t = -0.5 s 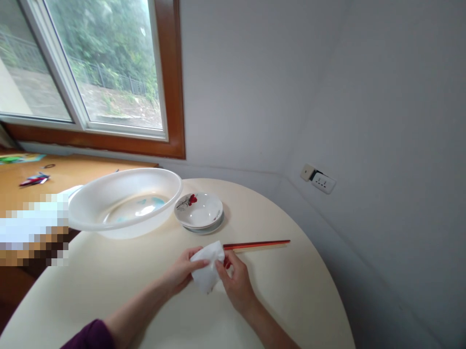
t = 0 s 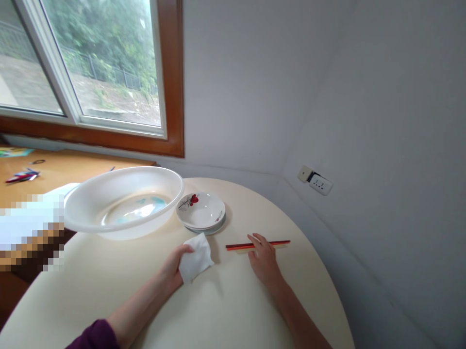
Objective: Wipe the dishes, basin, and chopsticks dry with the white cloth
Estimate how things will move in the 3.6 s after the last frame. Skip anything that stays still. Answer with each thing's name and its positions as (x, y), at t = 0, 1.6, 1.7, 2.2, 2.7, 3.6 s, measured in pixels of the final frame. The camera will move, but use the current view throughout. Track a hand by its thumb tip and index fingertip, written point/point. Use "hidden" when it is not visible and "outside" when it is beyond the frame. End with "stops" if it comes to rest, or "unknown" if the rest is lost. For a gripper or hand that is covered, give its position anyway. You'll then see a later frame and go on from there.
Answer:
white cloth: (196, 258) (191, 251) (191, 250) (200, 257) (204, 212) (157, 224)
dark brown chopstick: (258, 243) (232, 236) (232, 236) (247, 225) (192, 220) (151, 230)
left hand: (196, 250)/(201, 241) (192, 242)/(200, 233) (192, 242)/(199, 235) (200, 242)/(211, 242) (194, 201)/(211, 192) (155, 192)/(143, 213)
right hand: (254, 251)/(247, 237) (232, 240)/(223, 237) (233, 239)/(224, 239) (244, 232)/(238, 221) (191, 229)/(175, 234) (160, 276)/(147, 284)

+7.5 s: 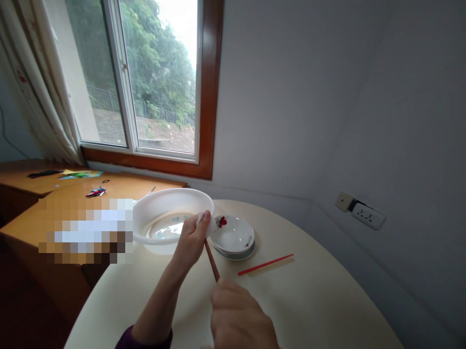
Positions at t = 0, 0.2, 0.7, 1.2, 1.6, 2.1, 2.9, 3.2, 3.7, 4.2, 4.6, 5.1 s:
white cloth: (202, 219) (201, 218) (202, 220) (220, 233) (219, 235) (203, 239) (160, 230) (162, 228) (191, 227) (203, 221) (205, 226) (211, 231)
dark brown chopstick: (214, 266) (226, 276) (292, 236) (226, 215) (215, 216) (194, 223) (197, 247) (211, 241) (257, 239) (273, 240) (270, 238) (272, 243)
left hand: (210, 210)/(205, 232) (207, 210)/(202, 232) (194, 200)/(198, 207) (221, 212)/(226, 225) (227, 212)/(228, 232) (198, 200)/(193, 227) (153, 198)/(144, 220) (153, 198)/(146, 218) (191, 199)/(198, 213) (208, 211)/(204, 231) (208, 215)/(206, 236) (211, 218)/(212, 235)

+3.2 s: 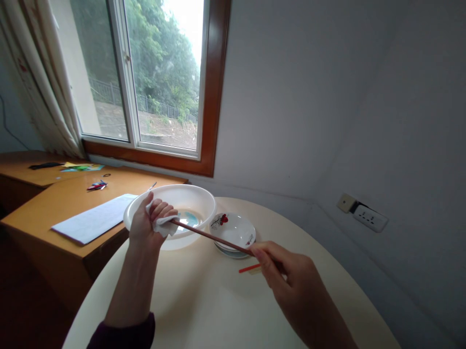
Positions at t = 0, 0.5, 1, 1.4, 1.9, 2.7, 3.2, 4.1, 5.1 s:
white cloth: (165, 224) (195, 224) (206, 218) (208, 223) (213, 228) (206, 215) (208, 222) (208, 224) (202, 225)
dark brown chopstick: (215, 238) (263, 238) (279, 239) (276, 237) (277, 243) (330, 235) (303, 302) (292, 308) (293, 308)
left hand: (155, 193)/(149, 213) (195, 196)/(201, 210) (211, 208)/(207, 228) (212, 212)/(209, 233) (214, 216)/(215, 232) (211, 207)/(216, 221) (211, 207)/(217, 224) (209, 205)/(213, 221) (203, 202)/(209, 220)
right hand: (253, 249)/(248, 265) (278, 240)/(259, 245) (260, 234)/(251, 236) (257, 234)/(249, 235) (256, 240)/(247, 236) (301, 234)/(292, 239) (303, 286)/(300, 287) (300, 292)/(296, 296) (243, 269)/(242, 274)

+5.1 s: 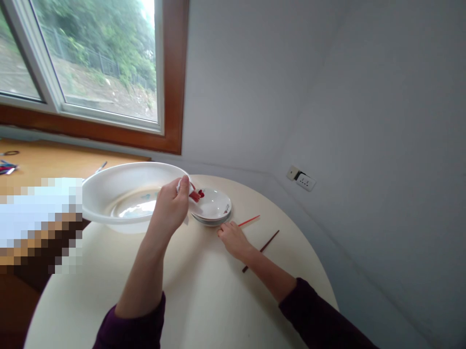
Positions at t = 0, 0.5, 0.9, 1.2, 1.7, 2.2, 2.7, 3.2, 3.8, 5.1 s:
white cloth: (189, 199) (187, 198) (192, 211) (207, 216) (243, 247) (266, 310) (265, 322) (256, 335) (219, 292) (248, 304)
red chopstick: (242, 224) (238, 221) (263, 218) (285, 228) (329, 268) outside (259, 311) (247, 300) (256, 347) outside
left hand: (189, 175)/(194, 193) (187, 174)/(194, 193) (194, 175)/(198, 193) (209, 182)/(212, 198) (240, 217)/(245, 231) (259, 288)/(265, 292) (252, 287)/(270, 306) (261, 294)/(257, 320) (224, 258)/(213, 277) (246, 289)/(255, 281)
right hand: (223, 234)/(221, 237) (224, 231)/(222, 234) (254, 220)/(250, 220) (299, 238)/(293, 237) outside outside outside (267, 348)/(264, 343) outside outside

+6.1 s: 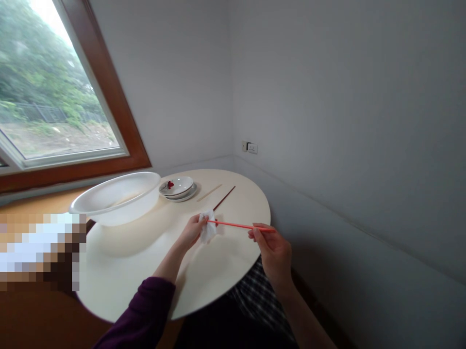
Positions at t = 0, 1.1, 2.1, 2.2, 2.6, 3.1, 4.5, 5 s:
white cloth: (208, 226) (197, 229) (188, 226) (188, 226) (188, 228) (176, 219) (186, 221) (183, 220)
red chopstick: (239, 226) (189, 222) (201, 241) (202, 243) (204, 245) (202, 248) (212, 245) (215, 219)
left hand: (211, 216)/(211, 218) (196, 210)/(188, 224) (187, 209)/(178, 221) (187, 209)/(178, 221) (190, 210)/(181, 219) (182, 210)/(173, 218) (172, 209)/(183, 206) (169, 212)/(180, 208)
right hand: (254, 229)/(251, 226) (204, 230)/(203, 229) (213, 252)/(213, 256) (214, 254)/(215, 258) (215, 256)/(215, 261) (219, 259)/(220, 265) (228, 258)/(227, 265) (233, 247)/(227, 243)

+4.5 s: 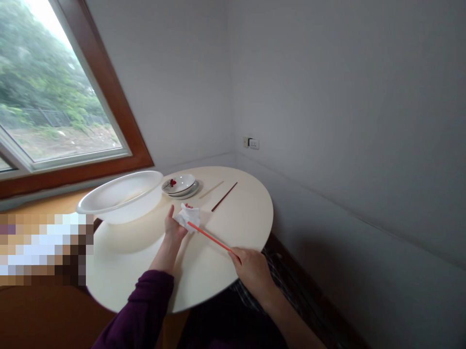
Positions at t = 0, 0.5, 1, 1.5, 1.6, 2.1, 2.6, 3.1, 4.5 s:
white cloth: (189, 217) (186, 217) (187, 219) (186, 218) (187, 218) (185, 214) (184, 216) (187, 216) (178, 217)
red chopstick: (215, 240) (217, 214) (204, 232) (199, 233) (207, 214) (200, 224) (195, 228) (199, 232) (236, 208)
left hand: (175, 206)/(185, 203) (172, 209)/(183, 205) (172, 209)/(185, 204) (171, 209)/(184, 203) (170, 209)/(185, 203) (165, 209)/(180, 200) (164, 211)/(180, 201) (168, 212)/(181, 203) (175, 207)/(177, 205)
right hand: (232, 252)/(230, 259) (235, 240)/(230, 237) (220, 245)/(218, 249) (217, 243)/(215, 249) (223, 228)/(219, 232) (217, 232)/(217, 236) (214, 239)/(212, 240) (217, 245)/(213, 246) (247, 192)/(244, 195)

